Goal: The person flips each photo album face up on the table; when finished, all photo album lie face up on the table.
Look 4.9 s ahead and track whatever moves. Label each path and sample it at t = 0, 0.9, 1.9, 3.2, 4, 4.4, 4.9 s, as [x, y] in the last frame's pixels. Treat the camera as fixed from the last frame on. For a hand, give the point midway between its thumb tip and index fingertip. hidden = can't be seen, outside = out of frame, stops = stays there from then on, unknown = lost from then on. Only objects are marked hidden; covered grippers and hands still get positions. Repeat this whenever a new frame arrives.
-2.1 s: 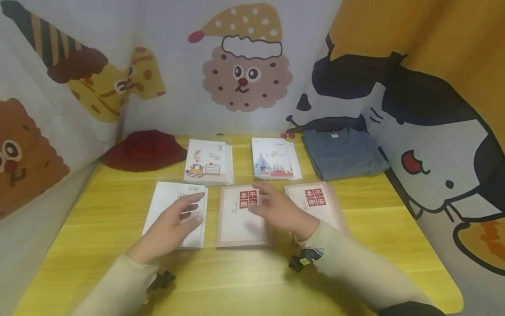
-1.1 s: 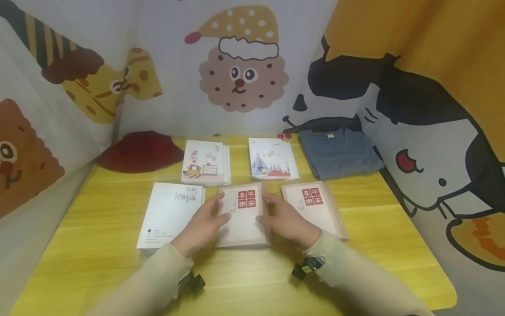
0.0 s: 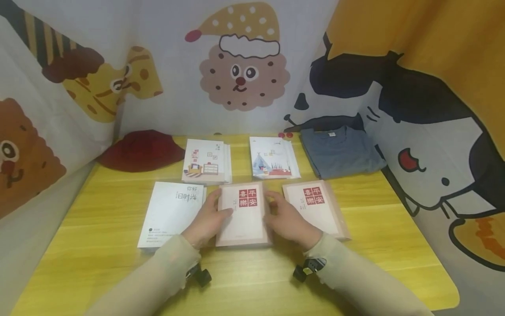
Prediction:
left hand: [225, 199] [224, 198] [230, 193] [235, 202] [232, 209] [229, 205] [229, 202]
right hand: [266, 204] [264, 206] [249, 205] [261, 208] [267, 207] stops

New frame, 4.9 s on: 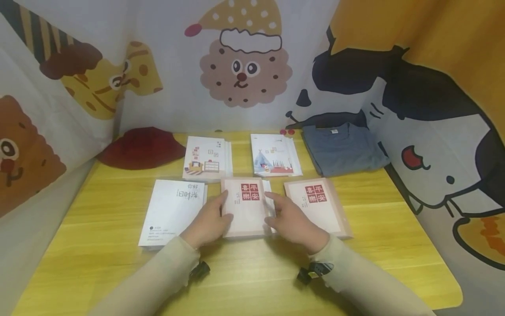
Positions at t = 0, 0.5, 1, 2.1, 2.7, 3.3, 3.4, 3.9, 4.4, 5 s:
left hand: [230, 201] [251, 198] [284, 202] [297, 206] [300, 200] [295, 198] [296, 199] [295, 198] [303, 198] [305, 187]
right hand: [267, 205] [293, 191] [322, 186] [333, 196] [334, 197] [333, 199] [333, 199] [329, 197] [321, 198] [314, 197]

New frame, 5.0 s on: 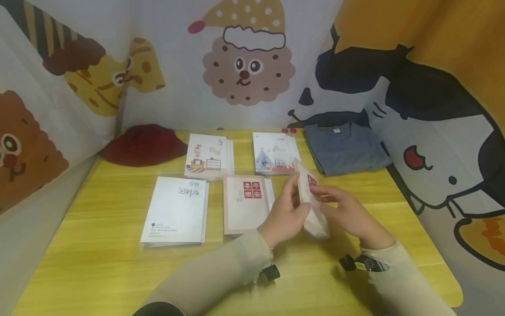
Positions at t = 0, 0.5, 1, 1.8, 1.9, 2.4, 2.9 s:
pink photo album with red characters: [312, 200] [322, 200] [320, 208] [323, 208] [323, 208] [315, 205] [314, 205]
left hand: [307, 186] [317, 188] [316, 203] [307, 211] [306, 212] [300, 210] [297, 209]
right hand: [316, 196] [328, 185] [333, 200] [337, 204] [336, 205] [328, 206] [327, 205]

